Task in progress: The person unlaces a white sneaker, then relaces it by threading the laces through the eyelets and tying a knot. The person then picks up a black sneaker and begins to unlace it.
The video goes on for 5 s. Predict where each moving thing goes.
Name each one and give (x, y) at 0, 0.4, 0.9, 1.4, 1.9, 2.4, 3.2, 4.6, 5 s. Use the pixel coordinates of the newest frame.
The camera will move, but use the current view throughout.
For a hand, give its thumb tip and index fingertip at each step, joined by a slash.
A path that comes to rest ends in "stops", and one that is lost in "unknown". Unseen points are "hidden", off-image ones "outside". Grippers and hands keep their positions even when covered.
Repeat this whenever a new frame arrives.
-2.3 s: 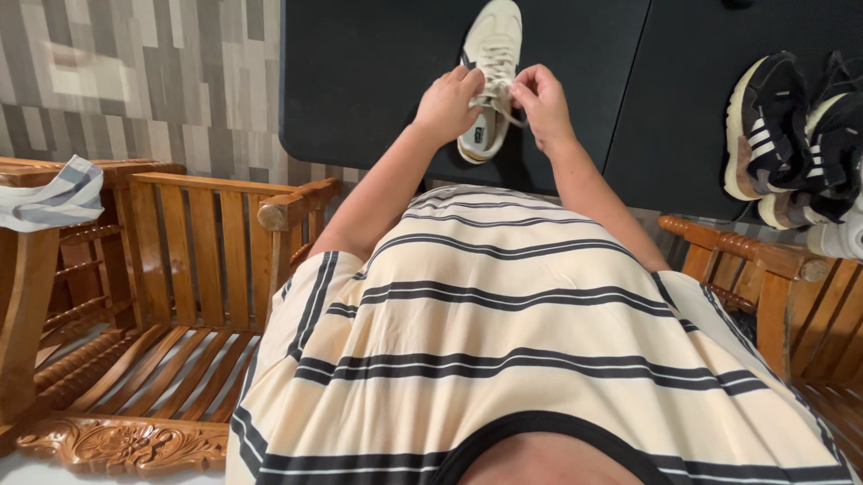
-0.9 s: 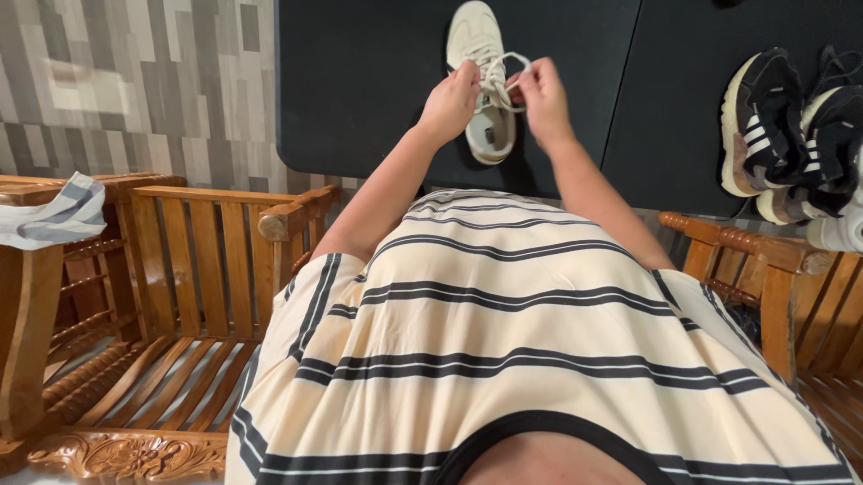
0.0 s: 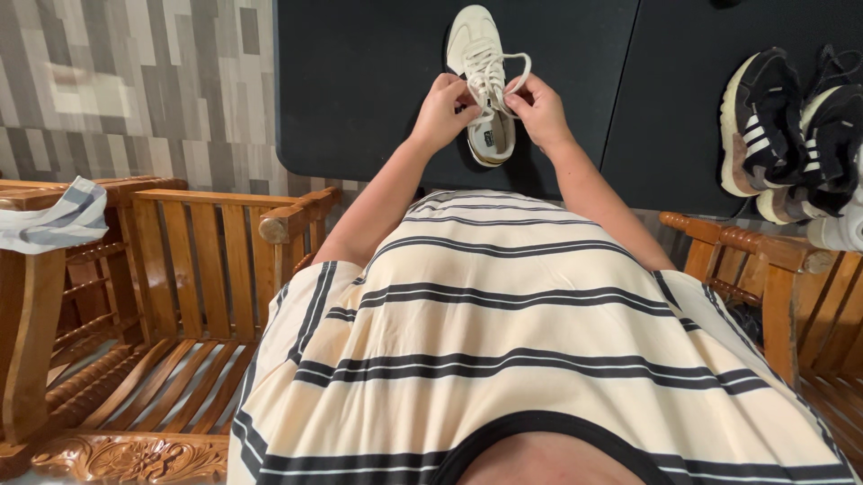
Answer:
left hand: (479, 109)/(471, 95) (457, 83)/(454, 79) (468, 103)/(466, 97) (434, 79)/(417, 75) (436, 74)/(431, 78) (425, 159)/(431, 155) (465, 86)/(464, 80) (465, 96)/(460, 89) (459, 95)/(455, 86)
right hand: (508, 95)/(507, 90) (521, 88)/(518, 90) (500, 106)/(502, 100) (498, 102)/(495, 95) (524, 83)/(520, 88) (560, 95)/(569, 82) (529, 160)/(519, 158) (492, 95)/(493, 92) (490, 96)/(491, 90)

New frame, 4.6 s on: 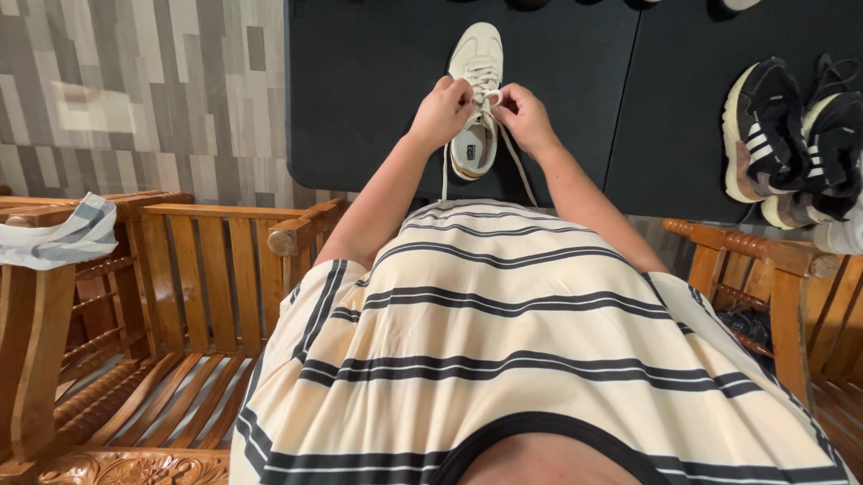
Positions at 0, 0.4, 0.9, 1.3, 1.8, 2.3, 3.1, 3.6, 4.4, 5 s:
white shoelace: (483, 97) (481, 100) (480, 99) (480, 97) (478, 93) (481, 84) (479, 82) (484, 80) (478, 80) (482, 88)
left hand: (469, 108)/(464, 101) (463, 107)/(459, 97) (459, 95)/(454, 90) (450, 91)/(452, 84) (449, 89)/(449, 85) (476, 104)/(470, 93) (446, 84)/(447, 80) (384, 60)/(383, 60) (462, 121)/(456, 69) (465, 115)/(455, 110)
right hand: (495, 106)/(497, 103) (493, 107)/(494, 101) (507, 99)/(508, 99) (512, 95)/(512, 95) (509, 96)/(507, 96) (490, 101)/(494, 97) (517, 83)/(512, 86) (567, 79)/(562, 84) (531, 72)/(529, 76) (512, 101)/(519, 84)

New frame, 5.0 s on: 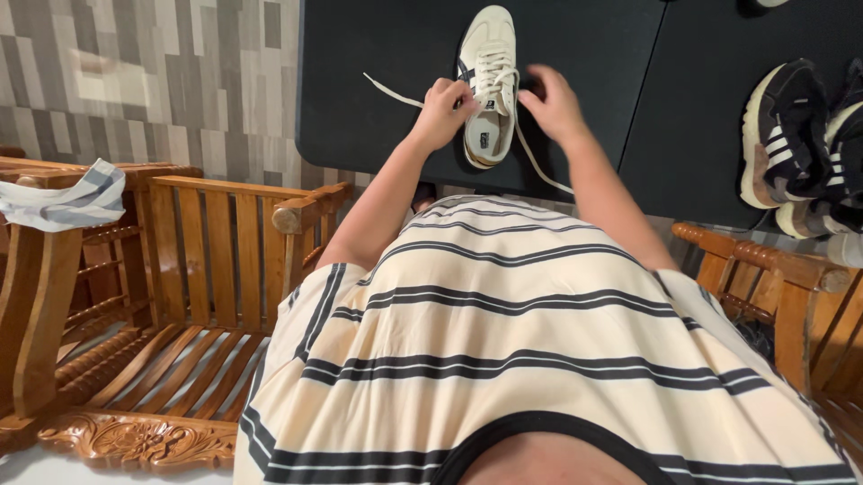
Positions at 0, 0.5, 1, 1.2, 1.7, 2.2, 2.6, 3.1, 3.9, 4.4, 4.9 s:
white sneaker with dark stripes: (488, 86) (487, 83) (484, 90) (485, 90) (486, 94) (485, 93) (485, 93) (487, 94) (482, 91) (472, 94) (481, 91)
white shoelace: (494, 79) (494, 96) (490, 88) (490, 88) (490, 93) (491, 89) (491, 86) (491, 83) (483, 80) (473, 80) (486, 74)
left hand: (475, 106)/(465, 101) (479, 156)/(483, 155) (481, 85)/(476, 80) (476, 87)/(472, 82) (474, 93)/(472, 88) (472, 91)/(466, 82) (476, 94)/(466, 86) (471, 89)/(466, 83) (455, 83)/(455, 80) (440, 84)/(439, 79) (364, 70)/(371, 70)
right hand: (524, 95)/(533, 77) (525, 150)/(518, 152) (500, 84)/(506, 79) (502, 84)/(507, 81) (504, 89)/(509, 86) (512, 88)/(514, 87) (506, 90)/(509, 86) (514, 88)/(515, 84) (519, 80)/(521, 79) (507, 86)/(507, 81) (581, 73)/(577, 71)

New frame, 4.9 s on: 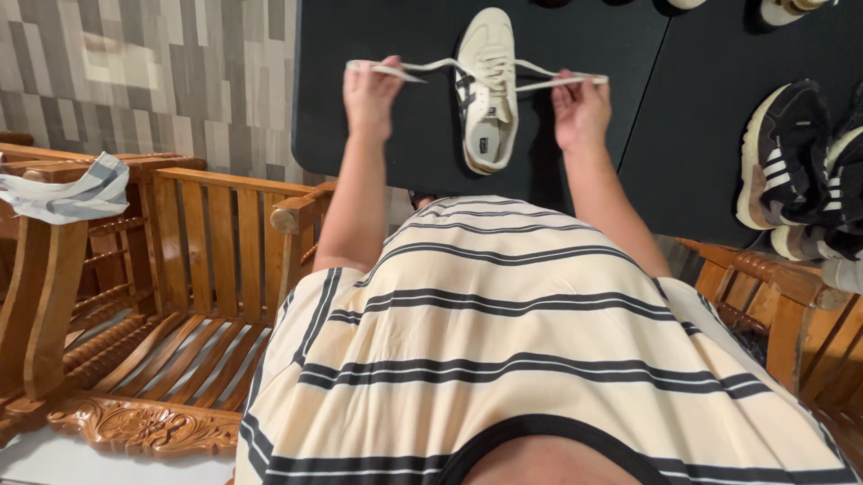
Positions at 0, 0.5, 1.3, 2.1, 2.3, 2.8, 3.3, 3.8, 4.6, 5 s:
white sneaker with dark stripes: (487, 92) (500, 84) (510, 65) (530, 66) stops
white shoelace: (492, 74) (506, 64) (497, 55) (556, 67) (557, 67) (551, 67) (534, 53) (535, 53) (536, 57) (531, 60)
left hand: (369, 65)/(376, 65) (493, 119)/(501, 101) (514, 92)/(522, 87) (529, 89)/(529, 89) (529, 86)/(531, 87) (524, 87)/(527, 85) (528, 86)/(534, 87) (535, 88)/(539, 90) stops
right hand: (587, 77)/(583, 75) (620, 54)/(615, 56) (507, 61)/(506, 47) (631, 120)/(630, 123) (639, 88)/(646, 81) (592, 50)/(597, 47) (546, 62)/(547, 59) (551, 60)/(551, 57) (550, 64)/(545, 57) (545, 65)/(538, 61)

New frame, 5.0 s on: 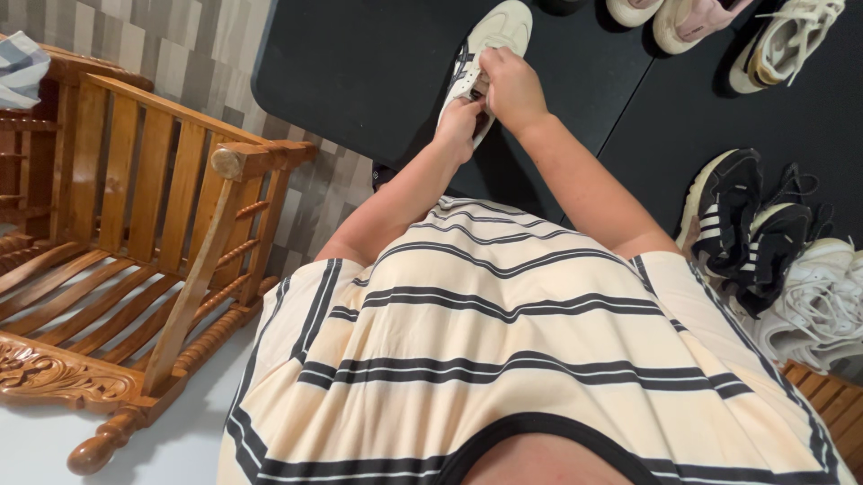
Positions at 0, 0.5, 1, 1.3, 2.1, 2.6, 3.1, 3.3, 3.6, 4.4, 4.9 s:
white sneaker with dark stripes: (483, 73) (484, 73) (480, 72) (483, 70) (455, 89) (467, 98) (468, 103) (470, 102) (474, 91) (474, 84) (481, 83)
white shoelace: (481, 66) (482, 61) (475, 61) (493, 73) (462, 79) (458, 81) (472, 92) (476, 97) (483, 93) (480, 81) (485, 79)
left hand: (483, 95)/(490, 96) (473, 92)/(483, 89) (474, 92)/(483, 87) (466, 92)/(478, 89) (372, 54)/(401, 61) (288, 51)/(308, 66) (409, 119)/(388, 106) (452, 125)/(460, 126) (474, 113)/(474, 112) (472, 99)/(472, 100) (475, 103)/(480, 99)
right hand: (494, 75)/(488, 69) (486, 79)/(485, 72) (478, 68)/(482, 63) (400, 75)/(405, 70) (476, 117)/(483, 100) (486, 125)/(500, 110) (518, 117)/(516, 115) (563, 148)/(562, 137) (632, 182)/(636, 173) (598, 143)/(588, 143) (513, 55)/(512, 63)

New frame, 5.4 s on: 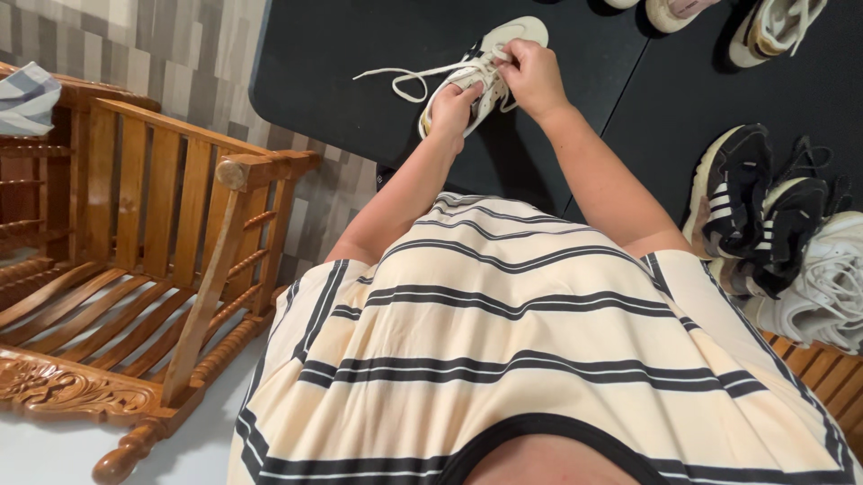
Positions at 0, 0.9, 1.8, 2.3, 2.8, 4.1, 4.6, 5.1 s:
left hand: (480, 82)/(485, 82) (484, 84)/(488, 79) (495, 90)/(493, 92) (484, 80)/(484, 76) (482, 78)/(484, 77) (490, 90)/(493, 84) (486, 83)/(489, 85) (479, 79)/(489, 73)
right hand: (498, 63)/(503, 60) (492, 56)/(481, 50) (505, 68)/(504, 60) (495, 63)/(499, 56) (496, 56)/(499, 58) (504, 72)/(512, 68) (506, 70)/(508, 67) (503, 76)/(501, 72)

